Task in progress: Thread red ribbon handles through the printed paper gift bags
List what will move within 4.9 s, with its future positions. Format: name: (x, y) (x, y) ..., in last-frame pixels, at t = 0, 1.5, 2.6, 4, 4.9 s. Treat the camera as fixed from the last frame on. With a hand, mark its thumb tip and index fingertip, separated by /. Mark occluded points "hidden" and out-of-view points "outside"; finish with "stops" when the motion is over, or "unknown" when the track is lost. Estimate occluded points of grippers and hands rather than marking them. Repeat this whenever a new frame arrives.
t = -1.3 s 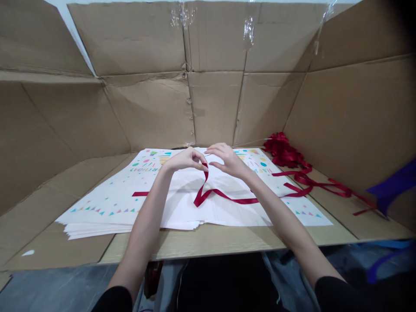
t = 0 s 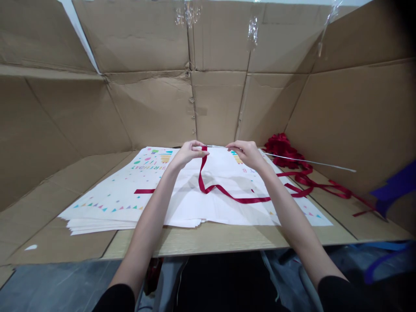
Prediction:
red satin ribbon: (222, 190) (227, 194) (229, 195) (228, 192) (241, 187)
thin metal threading rod: (280, 157) (271, 158) (242, 157) (283, 154) (260, 123)
left hand: (208, 154)/(203, 147) (207, 152)/(208, 147) (210, 146)/(209, 145) (215, 172)/(214, 178) (202, 163)/(202, 166)
right hand: (233, 148)/(225, 149) (231, 150)/(225, 153) (224, 151)/(218, 151) (218, 170)/(218, 175) (233, 174)/(236, 178)

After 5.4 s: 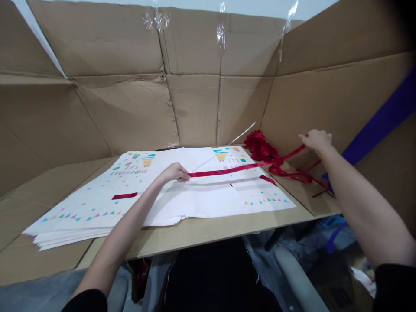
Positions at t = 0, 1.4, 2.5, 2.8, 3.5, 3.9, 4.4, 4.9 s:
red satin ribbon: (250, 166) (247, 177) (240, 182) (234, 185) (244, 180) (243, 182) stops
thin metal threading rod: (224, 148) (263, 165) (257, 169) (255, 167) (255, 177) (247, 183) (248, 187) (235, 187)
white birthday-print paper gift bag: (179, 186) (179, 186) (145, 199) (138, 197) (138, 194) stops
left hand: (190, 179)/(190, 179) (200, 176)/(197, 164) (164, 206)/(164, 195) (165, 200)/(162, 191) unknown
right hand: (295, 136)/(303, 141) (201, 175)/(199, 176) (205, 196)/(208, 196) (208, 194)/(210, 194) (205, 195)/(208, 195) (197, 196)/(201, 197) (200, 192)/(198, 189) (255, 185)/(254, 182)

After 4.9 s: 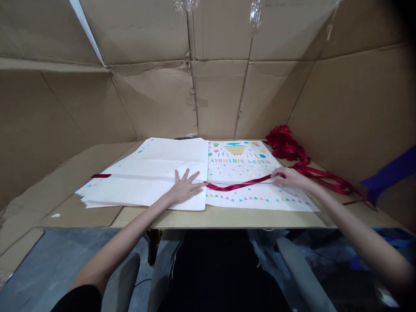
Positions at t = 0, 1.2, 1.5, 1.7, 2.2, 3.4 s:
red satin ribbon: (259, 180) (259, 180) (256, 177) (250, 180) (261, 175) (260, 176)
thin metal threading rod: (250, 182) (253, 182) (240, 180) (234, 180) (219, 182) hidden
right hand: (273, 182)/(272, 179) (281, 180)/(282, 181) (271, 176)/(272, 179) (256, 176)/(259, 179) (232, 178)/(234, 181) (207, 181)/(204, 184)

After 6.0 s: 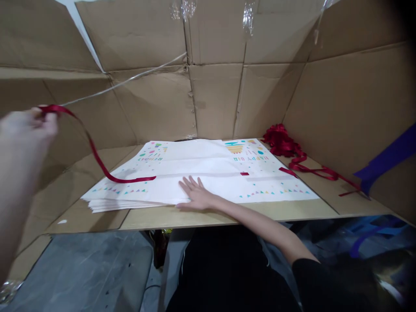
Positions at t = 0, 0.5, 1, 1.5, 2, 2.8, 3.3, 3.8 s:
red satin ribbon: hidden (145, 137) (211, 96) (199, 161) (207, 166) (210, 158) (212, 167) (197, 181)
thin metal threading rod: hidden (205, 42) (247, 22) (295, 73) (286, 100) (246, 82) (221, 128) (199, 122)
white birthday-print paper gift bag: (192, 173) (178, 164) (211, 126) (158, 181) (167, 176) (162, 172) stops
right hand: (179, 207)/(181, 182) (191, 163)/(186, 162) (235, 124)/(234, 116) (188, 180)/(194, 180) (189, 183)/(191, 182) (233, 170)/(230, 164) (236, 176)/(234, 166) (226, 185)/(220, 183)

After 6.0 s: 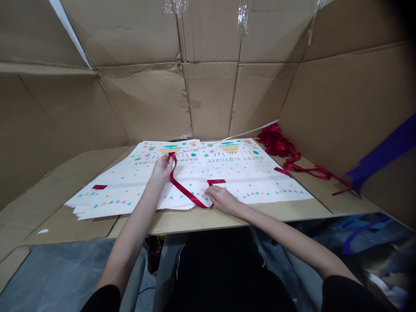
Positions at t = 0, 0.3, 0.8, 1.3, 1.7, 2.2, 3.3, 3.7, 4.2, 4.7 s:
red satin ribbon: (190, 195) (188, 201) (192, 206) (190, 212) (188, 210) (190, 212) (218, 193) (206, 199) stops
thin metal threading rod: (224, 140) (275, 144) (252, 175) (254, 177) (260, 173) (265, 181) (303, 151) (268, 168) (253, 161) (247, 162)
white birthday-print paper gift bag: (150, 177) (150, 177) (150, 177) (150, 177) (150, 177) (150, 177) (153, 177) (138, 181) stops
left hand: (174, 155)/(174, 149) (196, 156)/(195, 153) (203, 156)/(198, 159) (206, 163)/(204, 159) (203, 166)/(202, 165) (207, 164)/(207, 165) (197, 186)/(193, 176) (174, 188)/(171, 179) (171, 189)/(170, 179) (176, 190)/(179, 179)
right hand: (209, 194)/(205, 195) (205, 199)/(199, 200) (205, 163)/(206, 156) (207, 159)/(206, 161) (209, 161)/(209, 163) (208, 161)/(208, 163) (223, 179)/(224, 179) (204, 182)/(205, 181) (197, 182)/(200, 181) (194, 180)/(190, 177)

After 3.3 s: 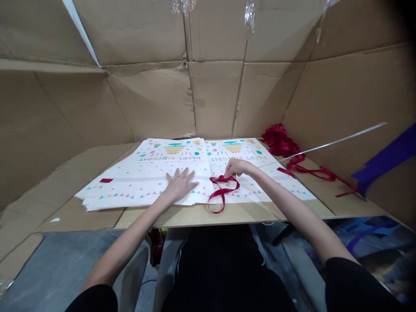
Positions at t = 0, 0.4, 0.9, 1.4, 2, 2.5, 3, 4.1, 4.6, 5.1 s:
red satin ribbon: (220, 192) (207, 196) (208, 195) (208, 195) (209, 198) (209, 198) (210, 206) (212, 197) (211, 195) (208, 193)
thin metal threading rod: (306, 152) (270, 167) (256, 160) (249, 162) (244, 182) (251, 185) (257, 185) (253, 181) (237, 181) (237, 181)
white birthday-print paper gift bag: (157, 173) (143, 177) (142, 176) (143, 176) (150, 174) (152, 173) stops
left hand: (199, 183)/(195, 173) (177, 185)/(174, 176) (173, 186)/(173, 176) (179, 187)/(182, 177) (187, 189)/(188, 180) (191, 187)/(194, 179) (214, 182)/(216, 182) (200, 179)/(201, 183) (192, 190)/(194, 178) (192, 193)/(194, 178)
right hand: (225, 178)/(226, 177) (206, 180)/(207, 179) (199, 180)/(202, 179) (196, 178)/(193, 175) (204, 179)/(208, 180) (207, 181)/(210, 180) (214, 180)/(212, 180) (211, 180)/(212, 179) (208, 173)/(206, 174) (197, 168)/(195, 169)

